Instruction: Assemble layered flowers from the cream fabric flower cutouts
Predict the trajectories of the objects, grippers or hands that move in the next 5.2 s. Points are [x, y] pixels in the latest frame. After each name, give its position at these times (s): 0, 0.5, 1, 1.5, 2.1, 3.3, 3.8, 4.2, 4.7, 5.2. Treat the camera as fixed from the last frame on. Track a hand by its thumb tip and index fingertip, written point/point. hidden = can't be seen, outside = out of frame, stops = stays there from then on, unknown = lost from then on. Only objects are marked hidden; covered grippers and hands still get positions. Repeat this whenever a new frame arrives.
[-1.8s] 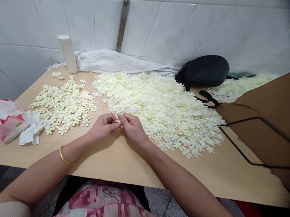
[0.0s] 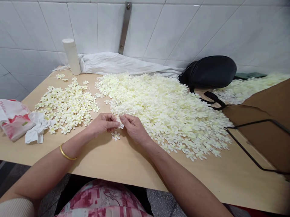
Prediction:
cream fabric flower: [116, 136] [116, 136] [116, 136] [116, 136] [116, 136] [116, 136] [116, 136] [116, 136] [118, 128] [118, 120]
cream fabric flower cutout: [120, 124] [118, 121] [117, 118] hidden hidden hidden hidden hidden hidden hidden
left hand: [121, 124]/[115, 126] [122, 121]/[116, 122] [119, 120]/[113, 123] [127, 122]/[119, 125] [145, 122]/[140, 124] unknown
right hand: [119, 115]/[126, 127] [119, 115]/[124, 127] [133, 106]/[135, 114] [173, 114]/[172, 111] [171, 121]/[165, 123] unknown

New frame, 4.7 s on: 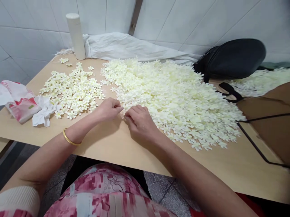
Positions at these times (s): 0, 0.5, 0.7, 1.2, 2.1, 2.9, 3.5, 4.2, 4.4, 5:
cream fabric flower: [123, 116] [125, 107] [125, 108] [126, 110] [126, 108] [124, 109] [126, 109] [124, 109] [126, 109] [123, 111]
left hand: [123, 110]/[119, 115] [124, 108]/[120, 113] [125, 110]/[121, 115] [129, 109]/[126, 112] [125, 108]/[122, 110] [126, 108]/[124, 110] [128, 108]/[126, 110] [126, 105]/[123, 107] [128, 107]/[125, 110] [125, 105]/[122, 106]
right hand: [127, 117]/[126, 120] [127, 103]/[125, 110] [126, 105]/[127, 110] [127, 103]/[130, 113] [128, 103]/[131, 113] [128, 103]/[129, 113] [127, 103]/[131, 114] [127, 104]/[129, 112] [128, 102]/[131, 114] [125, 107]/[127, 111]

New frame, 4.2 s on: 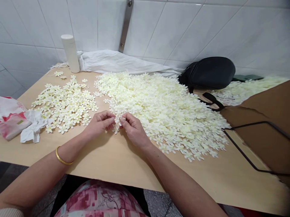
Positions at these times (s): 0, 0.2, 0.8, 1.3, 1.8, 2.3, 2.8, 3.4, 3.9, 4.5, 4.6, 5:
cream fabric flower: [117, 121] [119, 122] [116, 123] [117, 123] [116, 125] [115, 127] [113, 127] [113, 127] [113, 127] [115, 127] [116, 124] [120, 122]
left hand: [118, 119]/[116, 121] [120, 121]/[118, 123] [117, 118]/[114, 119] [118, 119]/[116, 117] [116, 123]/[115, 122] [117, 124]/[114, 121] [113, 122]/[110, 121] [140, 109]/[137, 109] [127, 100]/[126, 102] [113, 113]/[111, 116] [115, 114]/[114, 118] [121, 118]/[119, 123]
right hand: [118, 118]/[122, 125] [119, 116]/[123, 127] [117, 120]/[119, 124] [116, 121]/[123, 125] [119, 124]/[121, 126] [123, 120]/[125, 124] [133, 113]/[133, 119] [177, 98]/[173, 97] [166, 101]/[160, 102] [120, 128]/[117, 131] [120, 127]/[118, 130] [122, 122]/[122, 125]

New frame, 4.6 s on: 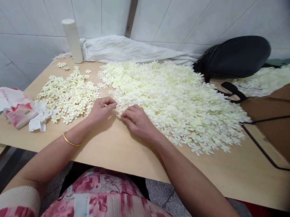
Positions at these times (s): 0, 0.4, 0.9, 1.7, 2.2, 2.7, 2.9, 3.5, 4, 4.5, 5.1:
cream fabric flower: [119, 115] [123, 113] [123, 110] [124, 113] [126, 112] [124, 113] [118, 111] hidden hidden [106, 115] [94, 123]
left hand: [118, 105]/[117, 109] [124, 109]/[122, 114] [121, 109]/[118, 110] [125, 114]/[123, 116] [124, 111]/[123, 112] [124, 112]/[121, 114] [117, 104]/[114, 106] [167, 102]/[164, 105] [134, 101]/[132, 106] [83, 115]/[82, 109] [84, 122]/[84, 118]
right hand: [123, 118]/[121, 122] [125, 114]/[125, 116] [129, 111]/[126, 115] [127, 109]/[127, 116] [128, 107]/[130, 115] [127, 108]/[128, 114] [122, 117]/[120, 120] [110, 125]/[106, 124] [115, 127]/[110, 127] [106, 115]/[106, 118] [98, 121]/[97, 121]

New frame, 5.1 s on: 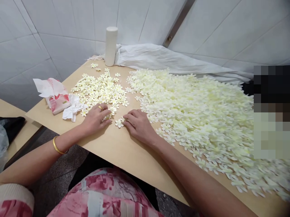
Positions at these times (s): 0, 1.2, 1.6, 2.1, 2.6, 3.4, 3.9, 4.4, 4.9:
cream fabric flower: [111, 114] [128, 133] [127, 130] [124, 132] [125, 133] [126, 134] [123, 130] [123, 130] [127, 130]
left hand: [111, 119]/[111, 115] [123, 141]/[132, 138] [123, 142]/[133, 140] [118, 144]/[128, 141] [121, 142]/[126, 145] [121, 140]/[123, 143] [120, 141]/[124, 140] [118, 138]/[125, 137] [124, 142]/[131, 138]
right hand: [124, 122]/[123, 121] [138, 110]/[134, 104] [129, 115]/[130, 105] [131, 112]/[129, 104] [126, 116]/[121, 111] [132, 118]/[130, 108] [143, 108]/[140, 100] [135, 112]/[131, 106] [146, 112]/[142, 109]

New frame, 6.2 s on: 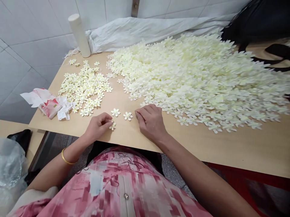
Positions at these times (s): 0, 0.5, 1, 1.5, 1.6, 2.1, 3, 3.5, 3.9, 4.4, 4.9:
cream fabric flower: [128, 116] [128, 116] [128, 116] [128, 116] [128, 116] [127, 117] [132, 115] [130, 116] [133, 95] [136, 93] [135, 96]
cream fabric flower: [112, 126] [114, 125] [113, 124] [112, 124] [115, 119] [112, 108] [90, 108] stops
left hand: [112, 122]/[111, 121] [109, 137]/[118, 133] [111, 136]/[119, 132] [114, 134]/[118, 131] [115, 132]/[119, 128] [117, 124]/[121, 120] [139, 130]/[133, 125] [135, 129]/[135, 125] [133, 99]/[131, 98] [137, 94]/[133, 96] [135, 97]/[131, 98]
right hand: [137, 113]/[135, 116] [127, 128]/[118, 123] [121, 135]/[109, 128] [121, 130]/[110, 125] [126, 124]/[117, 120] [130, 116]/[127, 115] [140, 114]/[132, 109] [133, 113]/[132, 116] [138, 95]/[138, 98] [137, 95]/[136, 91] [135, 97]/[136, 94]

